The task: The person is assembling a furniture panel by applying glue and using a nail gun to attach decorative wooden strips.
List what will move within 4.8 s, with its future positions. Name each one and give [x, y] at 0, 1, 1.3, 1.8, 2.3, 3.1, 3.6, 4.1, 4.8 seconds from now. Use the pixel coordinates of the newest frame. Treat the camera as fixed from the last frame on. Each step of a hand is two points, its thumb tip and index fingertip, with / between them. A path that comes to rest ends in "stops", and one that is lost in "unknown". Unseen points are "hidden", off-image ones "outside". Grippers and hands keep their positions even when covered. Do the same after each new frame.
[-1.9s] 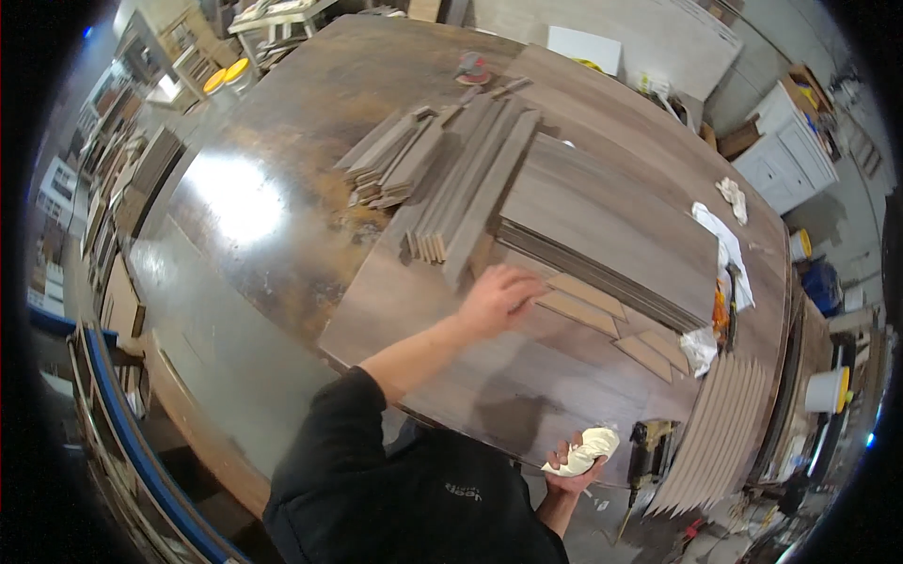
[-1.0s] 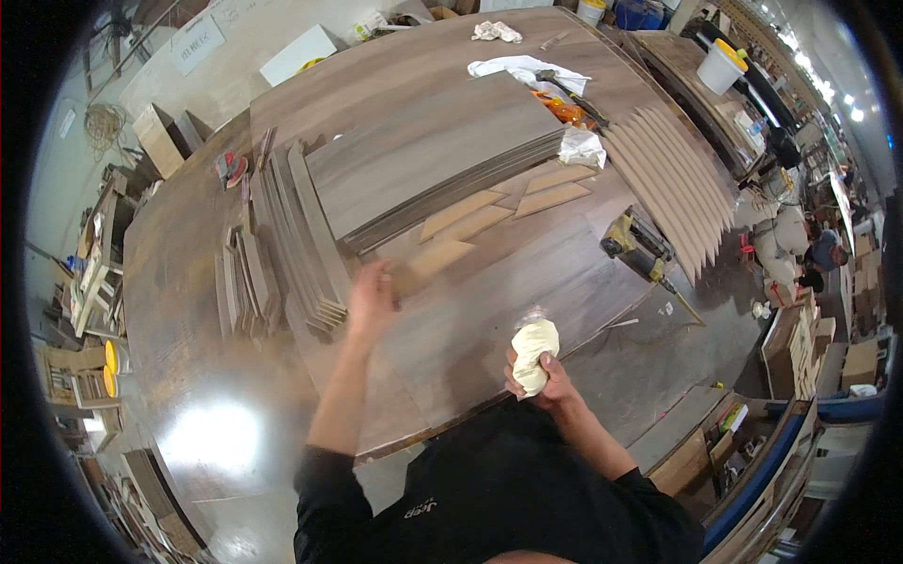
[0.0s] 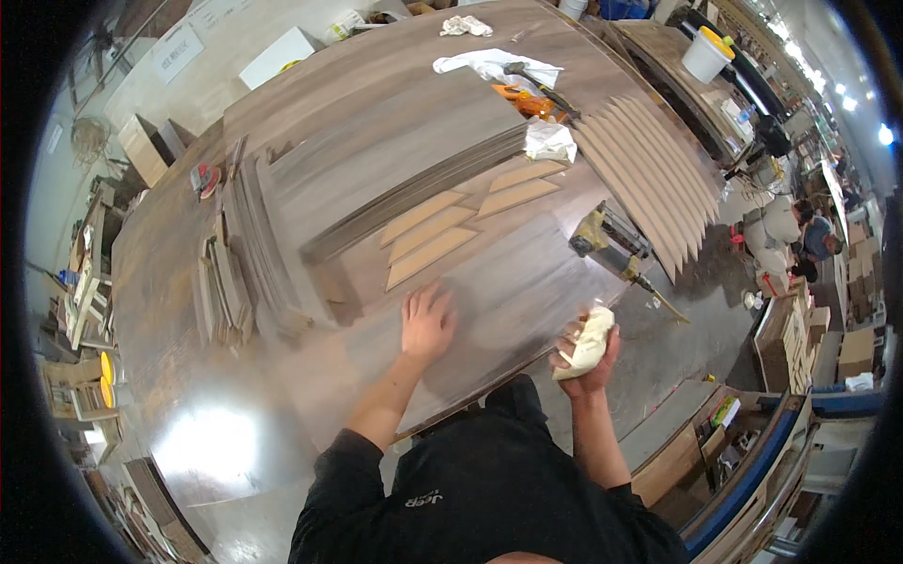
plastic piping bag of cream glue: [587, 343] [684, 225] [655, 201] [588, 129] [591, 135] [643, 198] [673, 246] [684, 275] [615, 149]
yellow and black nail gun: [610, 244] [598, 240] [591, 242] stops
left hand: [451, 314]/[447, 291] [596, 269]/[595, 256] [551, 259]/[551, 234] [542, 250]/[531, 228] [542, 252]/[533, 230] [533, 251]/[528, 228] [530, 245]/[524, 225] [531, 244]/[522, 223] [535, 250]/[529, 229]
right hand: [616, 326]/[581, 311] [699, 216]/[682, 207] [666, 189]/[653, 187] [587, 116]/[588, 120] [589, 122]/[594, 125] [642, 185]/[646, 190] [673, 236]/[677, 239] [685, 268]/[690, 269] [619, 133]/[615, 137]

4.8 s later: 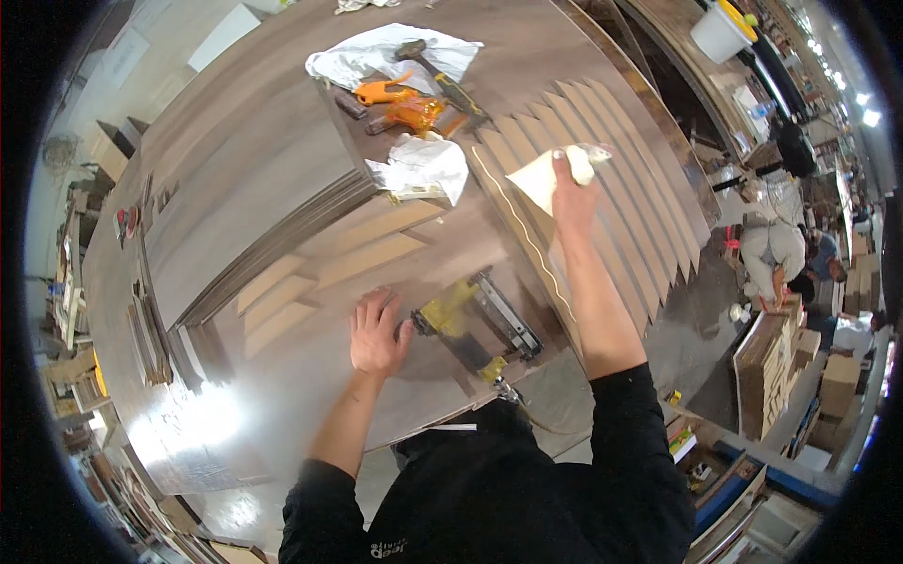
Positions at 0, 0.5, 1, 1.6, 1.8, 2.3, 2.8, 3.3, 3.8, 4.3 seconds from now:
plastic piping bag of cream glue: [550, 176] [540, 150] [536, 132] [569, 184] [585, 215] [620, 304] [636, 351] [638, 250] [549, 122] [568, 138]
right hand: [557, 154]/[556, 155] [523, 141]/[538, 142] [529, 115]/[545, 120] [568, 165]/[580, 166] [586, 199]/[596, 198] [626, 289]/[632, 288] [638, 337]/[642, 342] [663, 235]/[646, 226] [544, 103]/[557, 108] [563, 121]/[573, 127]

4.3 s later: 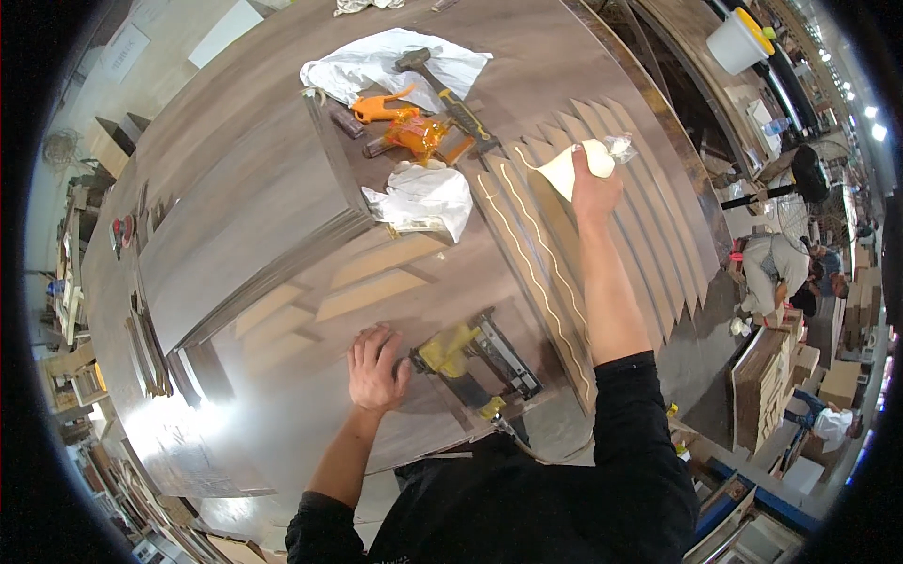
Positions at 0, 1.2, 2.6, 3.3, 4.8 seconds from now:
plastic piping bag of cream glue: [578, 166] [647, 350] [582, 145] [628, 240] [678, 266]
right hand: [574, 148]/[584, 153] [653, 337]/[656, 335] [583, 124]/[592, 137] [640, 221]/[642, 221] [703, 258]/[691, 250]

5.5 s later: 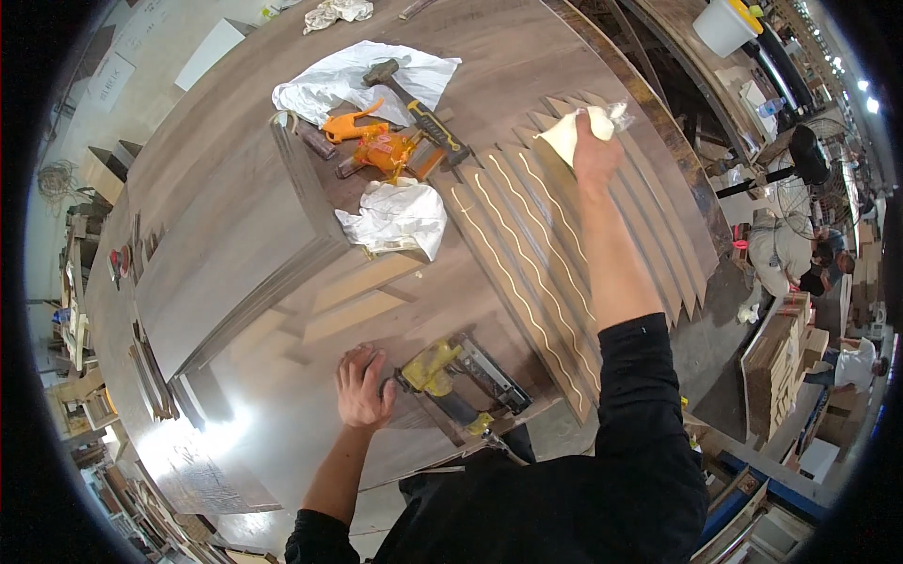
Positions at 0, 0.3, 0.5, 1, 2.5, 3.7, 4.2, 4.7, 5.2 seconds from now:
plastic piping bag of cream glue: [578, 133] [599, 165] [611, 194] [654, 283] [622, 399] [609, 135] [583, 118] [620, 170] [661, 245]
left hand: [390, 379]/[380, 352] [389, 379]/[381, 352] [386, 377]/[379, 351] [381, 375]/[375, 347] [384, 360]/[377, 334] [377, 379]/[372, 352] stops
right hand: [578, 109]/[587, 122] [607, 143]/[610, 149] [615, 172]/[623, 177] [663, 264]/[664, 266] [638, 390]/[635, 382] [619, 112]/[611, 120] [580, 95]/[586, 102] [619, 152]/[626, 155] [666, 227]/[665, 226]

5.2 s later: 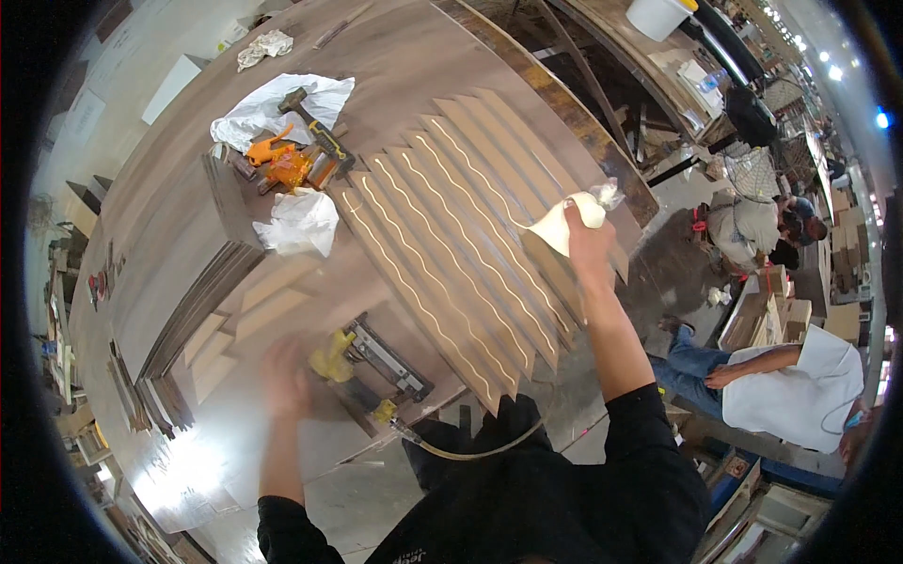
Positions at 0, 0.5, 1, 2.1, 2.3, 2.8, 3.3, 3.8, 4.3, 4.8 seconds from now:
plastic piping bag of cream glue: [567, 223] [609, 294] [647, 330] [326, 319] [306, 308] [284, 315] [310, 304] [326, 289] [315, 283] [296, 286]
left hand: [300, 369]/[294, 344] [301, 361]/[292, 336] [304, 363]/[295, 339] [226, 414]/[215, 406] [227, 418]/[214, 408] [231, 422]/[223, 408] stops
right hand: [566, 202]/[572, 203] [615, 277]/[617, 275] [672, 320]/[650, 310] [323, 301]/[326, 292] [295, 288]/[309, 280] [273, 299]/[289, 290] [297, 287]/[314, 281] [315, 274]/[333, 268] [302, 266]/[323, 258] [285, 270]/[302, 260]

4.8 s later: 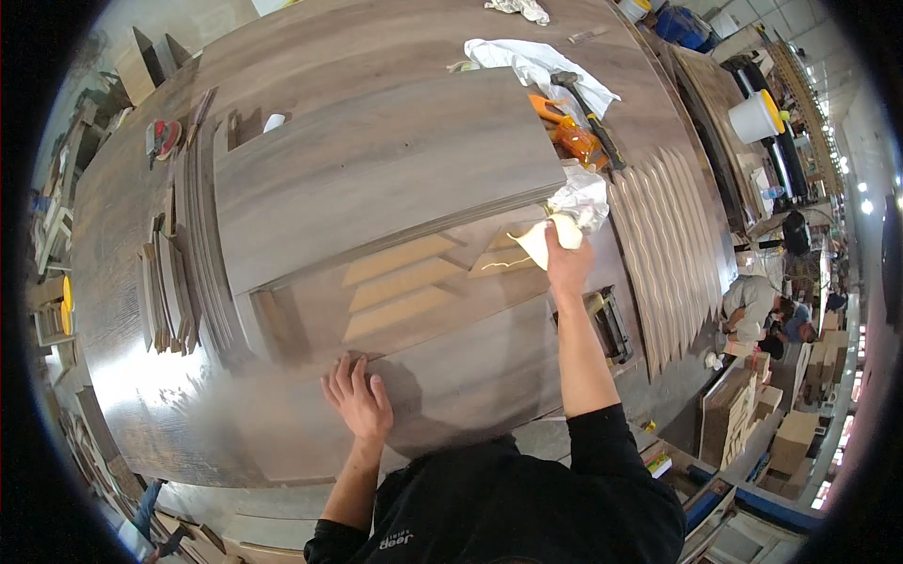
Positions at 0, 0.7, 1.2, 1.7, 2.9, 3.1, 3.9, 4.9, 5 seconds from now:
plastic piping bag of cream glue: [547, 240] [582, 226] [600, 231] [550, 238] [393, 313] [398, 315] [450, 293] [507, 289] [493, 285]
left hand: [374, 374]/[361, 358] [370, 375]/[357, 358] [371, 374]/[358, 358] [374, 373]/[360, 358] [381, 375]/[369, 359] [386, 378]/[368, 358] [378, 376]/[369, 359] [365, 345]/[348, 322] [370, 345]/[361, 328]
right hand: [549, 222]/[559, 220] [586, 212]/[594, 216] [602, 214]/[612, 220] [553, 220]/[558, 217] [379, 308]/[397, 295] [384, 309]/[405, 294] [441, 282]/[457, 277] [516, 268]/[521, 253] [500, 264]/[506, 254]

